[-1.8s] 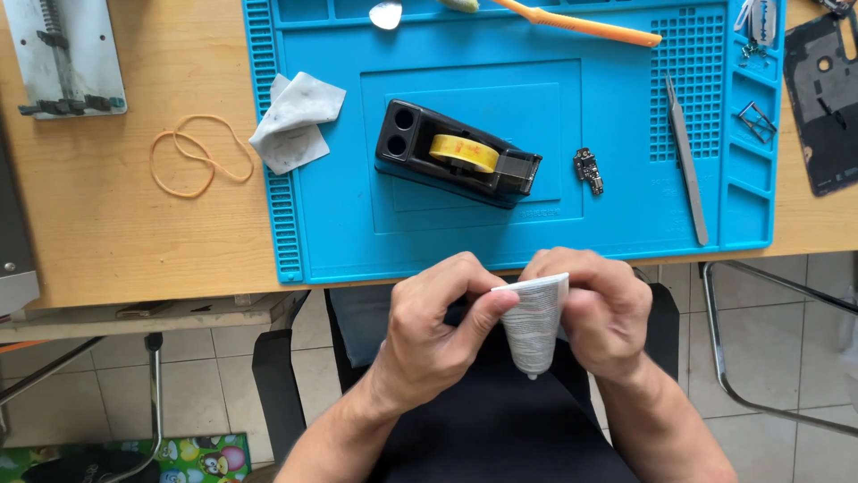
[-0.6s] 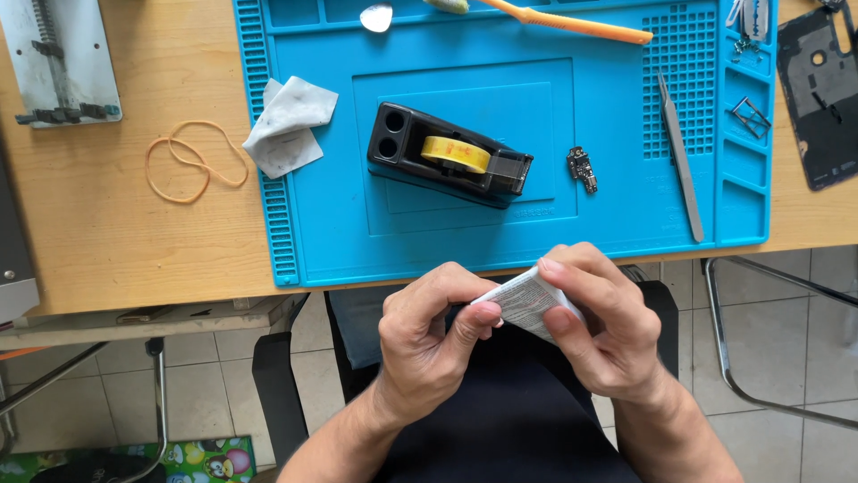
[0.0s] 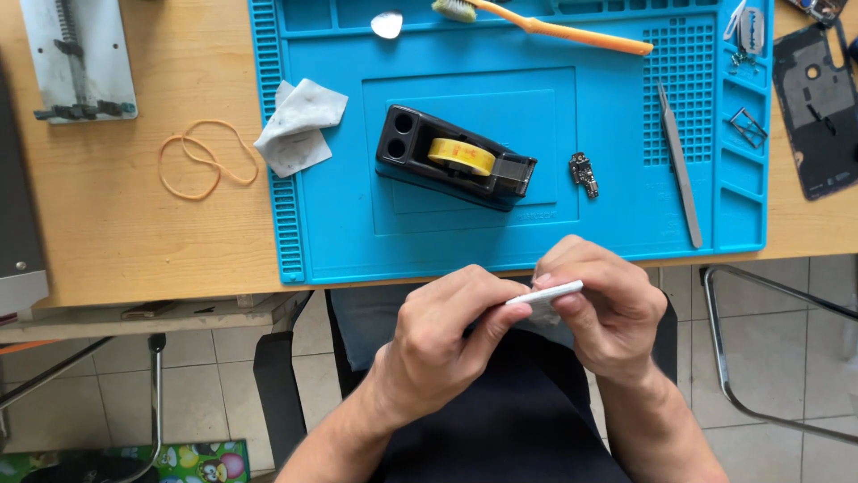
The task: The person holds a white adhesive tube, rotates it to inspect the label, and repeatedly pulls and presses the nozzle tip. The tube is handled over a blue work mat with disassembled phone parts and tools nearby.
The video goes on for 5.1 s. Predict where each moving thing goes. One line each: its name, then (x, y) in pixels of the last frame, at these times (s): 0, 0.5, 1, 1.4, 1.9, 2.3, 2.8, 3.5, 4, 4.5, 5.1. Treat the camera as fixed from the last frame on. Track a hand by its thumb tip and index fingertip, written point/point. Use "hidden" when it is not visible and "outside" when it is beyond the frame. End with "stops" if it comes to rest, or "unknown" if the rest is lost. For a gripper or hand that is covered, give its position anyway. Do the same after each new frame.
white adhesive tube: (543, 302) (588, 285) (575, 317) (571, 313) (593, 322) (601, 324) (654, 297) outside outside outside outside
left hand: (526, 309)/(527, 297) (612, 353)/(628, 343) (586, 310)/(572, 311) (577, 303)/(562, 307) (602, 322)/(581, 321) (613, 324)/(601, 321) (617, 331)/(633, 270) (484, 299)/(489, 264) (692, 311)/(711, 248) (680, 303)/(684, 244) (661, 296)/(672, 235)
right hand: (561, 299)/(538, 285) (585, 296)/(591, 250) (577, 331)/(561, 304) (580, 314)/(564, 295) (608, 322)/(587, 312) (616, 327)/(591, 314) (690, 294)/(661, 277) outside outside outside/(851, 324) outside

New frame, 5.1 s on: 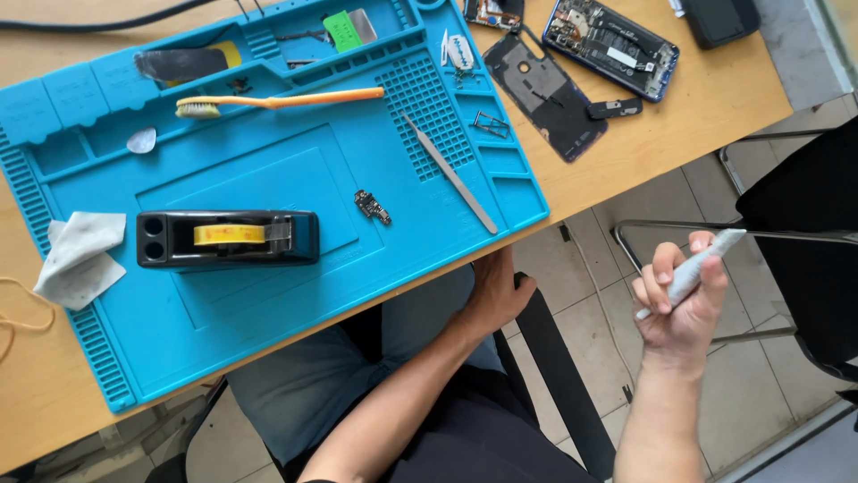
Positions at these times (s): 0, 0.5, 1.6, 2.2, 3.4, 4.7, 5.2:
white adhesive tube: (693, 271) (703, 295) (645, 299) (634, 289) hidden hidden hidden
black tape dispenser with yellow tape: (227, 237) (227, 237) (227, 237) (227, 237) (227, 237) outside outside
left hand: (532, 277)/(516, 222) (572, 319)/(586, 286) (615, 363)/(612, 276) (612, 351)/(621, 281) (220, 357)/(209, 335) outside outside
right hand: (713, 258)/(696, 257) (735, 298)/(694, 241) (675, 289)/(639, 234) (664, 281)/(627, 224) (764, 268)/(786, 279) unknown

